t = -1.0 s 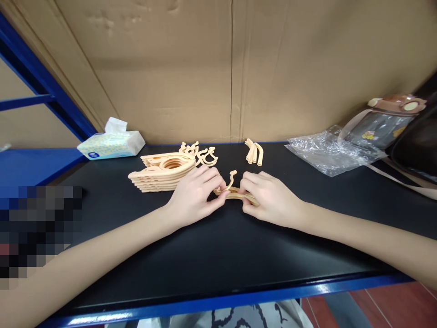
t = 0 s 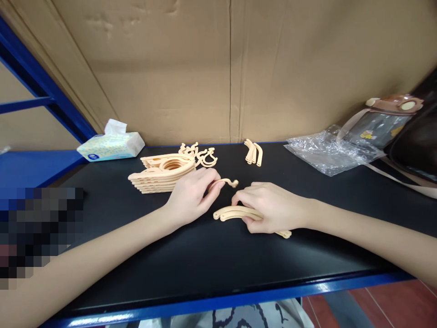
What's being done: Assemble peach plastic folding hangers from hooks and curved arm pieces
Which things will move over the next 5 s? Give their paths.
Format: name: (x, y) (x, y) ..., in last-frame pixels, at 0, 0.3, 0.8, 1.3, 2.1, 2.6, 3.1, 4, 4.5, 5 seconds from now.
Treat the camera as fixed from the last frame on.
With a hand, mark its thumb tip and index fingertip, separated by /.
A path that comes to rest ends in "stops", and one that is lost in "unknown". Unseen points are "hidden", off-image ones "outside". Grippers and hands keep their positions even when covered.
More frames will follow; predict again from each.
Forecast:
peach plastic hanger hook: (224, 181) (227, 190) stops
peach plastic hanger hook: (211, 160) (211, 160) (211, 160) (211, 160) (211, 160) (211, 160) (211, 160) (212, 163) (221, 161) (222, 160)
left hand: (223, 183)/(217, 191) (226, 190)/(220, 192) (226, 195)/(220, 197) (228, 198)/(218, 200) stops
right hand: (248, 219)/(239, 212) (243, 221)/(244, 217) (238, 224)/(242, 215) (237, 225)/(238, 215) (236, 224)/(240, 216) (234, 222)/(236, 213) (226, 166)/(224, 158) (213, 157)/(210, 158) (220, 155)/(213, 154) (224, 151)/(218, 153)

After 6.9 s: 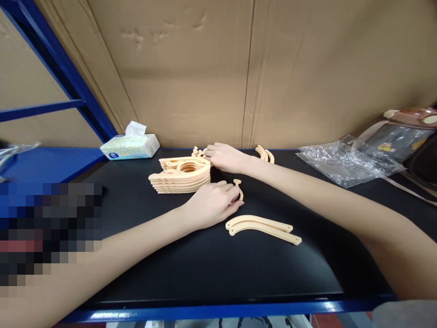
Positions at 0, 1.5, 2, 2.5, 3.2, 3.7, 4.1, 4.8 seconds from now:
peach plastic hanger hook: (208, 157) hidden hidden (246, 160) stops
short curved peach hanger piece: hidden hidden hidden (214, 159) (215, 159) (216, 149) (245, 162) (261, 190)
left hand: (242, 202)/(232, 202) (241, 202)/(232, 202) (240, 202)/(231, 203) (241, 202)/(232, 203) (241, 202)/(232, 203) (240, 201)/(232, 203) (240, 202)/(232, 202) (247, 209)/(253, 192)
right hand: (211, 162)/(210, 165) (199, 160)/(195, 163) (198, 163)/(196, 166) (214, 155)/(213, 154) (221, 159)/(214, 158) (224, 146)/(221, 149) (252, 166)/(249, 166) (267, 195)/(259, 187)

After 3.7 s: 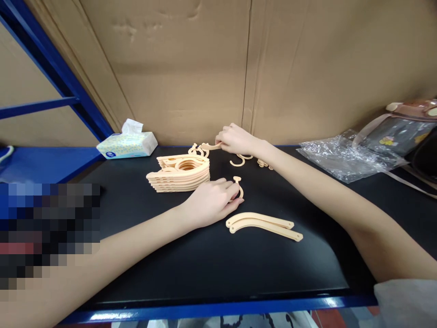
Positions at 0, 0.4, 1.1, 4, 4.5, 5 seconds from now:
short curved peach hanger piece: (214, 147) (245, 158) (262, 187) stops
left hand: (240, 199)/(231, 200) (240, 199)/(232, 199) (247, 206)/(253, 189) unknown
right hand: (223, 143)/(220, 147) (252, 162)/(248, 163) (268, 192)/(259, 185) (274, 183)/(269, 181) stops

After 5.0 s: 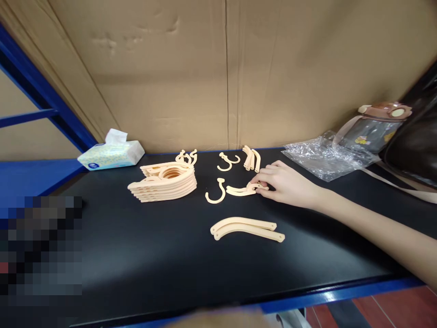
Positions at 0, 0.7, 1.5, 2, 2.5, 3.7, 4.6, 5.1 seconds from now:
peach plastic hanger hook: (221, 195) hidden hidden hidden hidden (223, 192) (232, 193) (234, 193)
left hand: outside/(270, 327) (239, 215)/(240, 196) (240, 218)/(240, 194) (239, 216)/(240, 194) (234, 205)/(240, 201) (214, 200)/(215, 203) (224, 202)/(225, 204) (227, 201)/(227, 203)

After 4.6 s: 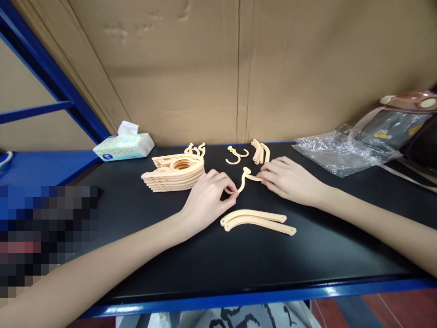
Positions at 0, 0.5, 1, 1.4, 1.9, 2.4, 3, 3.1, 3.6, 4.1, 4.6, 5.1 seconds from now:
peach plastic hanger hook: (242, 184) (244, 184) (251, 196) (254, 183) (251, 180) (254, 180) stops
long curved peach hanger arm: (260, 222) (260, 222) (260, 222) (260, 222) (260, 218) (260, 225) (251, 234) (250, 235) (235, 237) (233, 221) (233, 220) (234, 204)
long curved peach hanger arm: (254, 213) (254, 213) (254, 213) (254, 213) (257, 209) (256, 205) stops
left hand: (234, 193)/(234, 195) (236, 192)/(236, 194) (245, 199)/(243, 203) (252, 210)/(253, 205) (249, 216)/(245, 217) (245, 216)/(247, 216) (251, 220)/(253, 219) (253, 222)/(251, 221) (252, 217)/(248, 222) (240, 216)/(243, 215) (237, 217)/(249, 200) (233, 207)/(248, 196)
right hand: (264, 180)/(260, 180) (265, 178)/(264, 179) (263, 185)/(258, 184) (264, 186)/(264, 188) (256, 193)/(262, 198) stops

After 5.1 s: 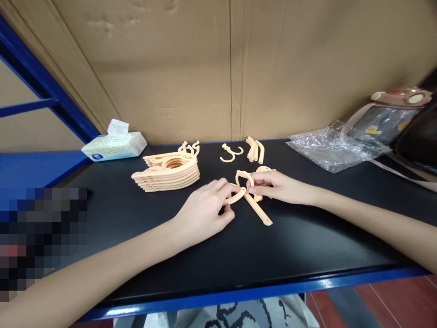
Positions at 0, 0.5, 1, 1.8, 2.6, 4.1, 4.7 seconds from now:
peach plastic hanger hook: (249, 179) (251, 178) (255, 172) (258, 173) (256, 179) stops
long curved peach hanger arm: (228, 202) (230, 201) (232, 206) (238, 204) stops
left hand: (226, 206)/(242, 195) (237, 204)/(244, 200) (238, 210)/(252, 202) (242, 208)/(251, 202) (241, 210)/(254, 200) (235, 211)/(257, 199) (236, 212)/(260, 199)
right hand: (249, 190)/(253, 196) (249, 188)/(253, 194) (254, 189)/(254, 189) (257, 189)/(258, 178) (257, 195)/(254, 185) (253, 193)/(254, 182) (252, 192)/(257, 183)

